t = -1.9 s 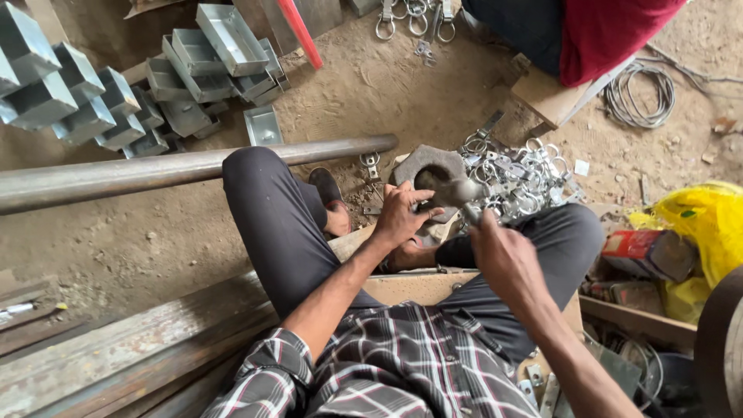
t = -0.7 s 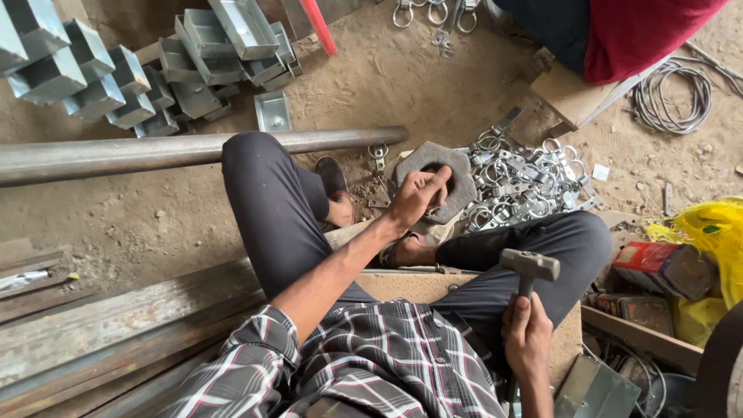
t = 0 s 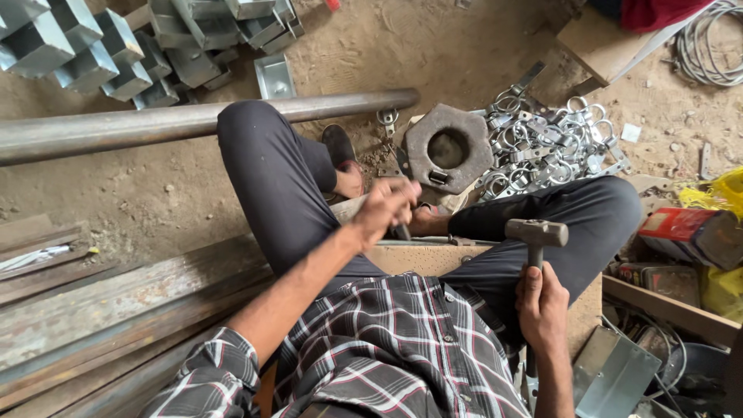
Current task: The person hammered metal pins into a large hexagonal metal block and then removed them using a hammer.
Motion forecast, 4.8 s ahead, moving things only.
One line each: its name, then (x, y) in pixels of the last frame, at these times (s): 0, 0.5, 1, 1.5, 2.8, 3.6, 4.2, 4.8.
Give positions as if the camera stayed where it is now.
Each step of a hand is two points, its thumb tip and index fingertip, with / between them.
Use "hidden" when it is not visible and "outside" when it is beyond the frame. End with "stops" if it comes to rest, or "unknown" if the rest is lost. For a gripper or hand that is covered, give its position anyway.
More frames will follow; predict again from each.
short-handled steel hammer: (535, 251) (534, 252) (531, 251) (527, 249) (503, 212) (460, 176) (485, 164) (491, 150)
steel chisel punch: (399, 216) (397, 245) (395, 266) stops
left hand: (415, 189)/(411, 202) (421, 246)/(415, 229) (439, 207)/(432, 182) (445, 171)/(445, 159) (434, 202)/(438, 174) stops
right hand: (531, 265)/(520, 277) (531, 266)/(520, 281) (529, 265)/(517, 282) (527, 264)/(517, 282) (502, 235)/(503, 245) (459, 202)/(473, 207) (486, 191)/(489, 203) (488, 186)/(489, 190)

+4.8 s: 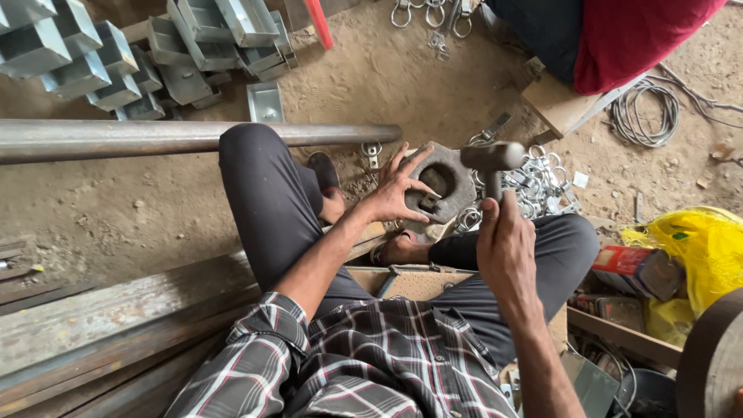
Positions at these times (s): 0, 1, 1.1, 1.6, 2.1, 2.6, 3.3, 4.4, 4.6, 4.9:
short-handled steel hammer: (493, 176) (490, 180) (499, 181) (527, 166) (510, 172) (511, 169) (490, 189) (530, 279) (534, 292) (537, 297)
small curled metal piece with pin: (428, 204) (428, 205) (429, 205) (427, 205) (430, 205) (428, 204) (429, 203) (426, 186) (434, 193) (434, 193)
left hand: (423, 224)/(431, 199) (424, 226)/(431, 200) (424, 226)/(431, 200) (422, 224)/(430, 199) (423, 226)/(431, 200) (423, 224)/(432, 200) (424, 224)/(432, 198) (427, 191)/(431, 181) (411, 148)/(413, 143) (424, 150)/(428, 141)
right hand: (491, 208)/(489, 212) (490, 209)/(491, 219) (494, 211)/(494, 215) (521, 197)/(511, 206) (505, 203)/(499, 215) (507, 198)/(497, 211) (482, 215)/(476, 220) (532, 300)/(508, 303) (536, 313)/(513, 316) (539, 316)/(518, 318)

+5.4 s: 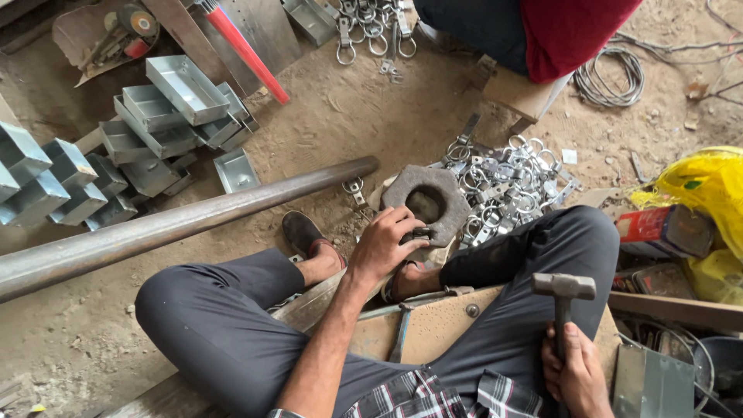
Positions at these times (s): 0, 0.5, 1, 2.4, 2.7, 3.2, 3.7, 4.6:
short-handled steel hammer: (563, 305) (564, 305) (564, 315) (615, 278) (463, 252) (472, 240) (466, 244) outside
steel chisel punch: (402, 334) (402, 334) (400, 321) (431, 233) (433, 237) hidden hidden (436, 227)
left hand: (426, 245)/(422, 227) (426, 298)/(401, 293) (409, 329)/(398, 323) (442, 242)/(438, 225) (447, 249)/(440, 218) (440, 244)/(440, 219) (442, 249)/(440, 226) (436, 246)/(440, 225)
right hand: (569, 326)/(547, 336) (571, 321)/(547, 335) (576, 334)/(550, 348) (570, 307)/(573, 305) (471, 281)/(484, 276) (484, 269)/(492, 257) (475, 271)/(488, 271) (537, 269)/(540, 272)

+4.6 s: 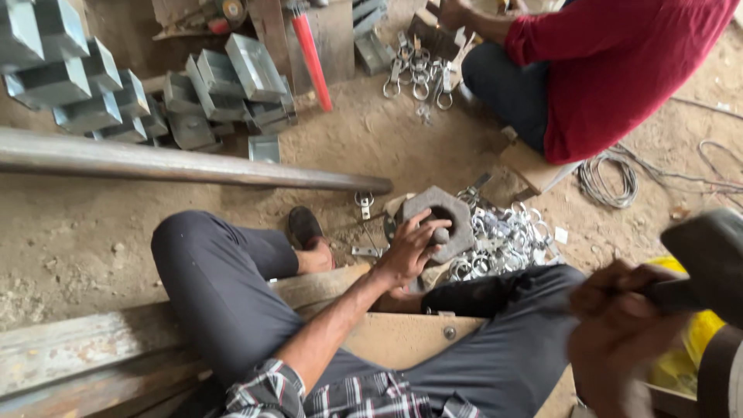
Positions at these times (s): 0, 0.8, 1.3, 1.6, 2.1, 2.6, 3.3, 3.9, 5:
short-handled steel hammer: (691, 284) (463, 244) (472, 237) (547, 209) (502, 234) (471, 232) (505, 279) (526, 320) (530, 323)
steel chisel punch: (439, 238) (436, 236) (435, 236) (434, 232) (435, 235) (433, 236) (438, 232) (410, 225) (382, 336)
left hand: (440, 248)/(443, 236) (442, 246)/(445, 219) (434, 243)/(437, 226) (434, 242)/(437, 226) (438, 241)/(440, 223) (432, 237)/(435, 223) (446, 244)/(442, 223) (386, 177)/(387, 205) (428, 273)/(429, 242)
right hand: (527, 273)/(527, 280) (465, 279)/(475, 281) (480, 266)/(487, 271) (538, 249)/(538, 255) (505, 268)/(511, 271) (476, 257)/(483, 267) (503, 306)/(494, 320) (527, 340)/(509, 350) (531, 340)/(514, 356)

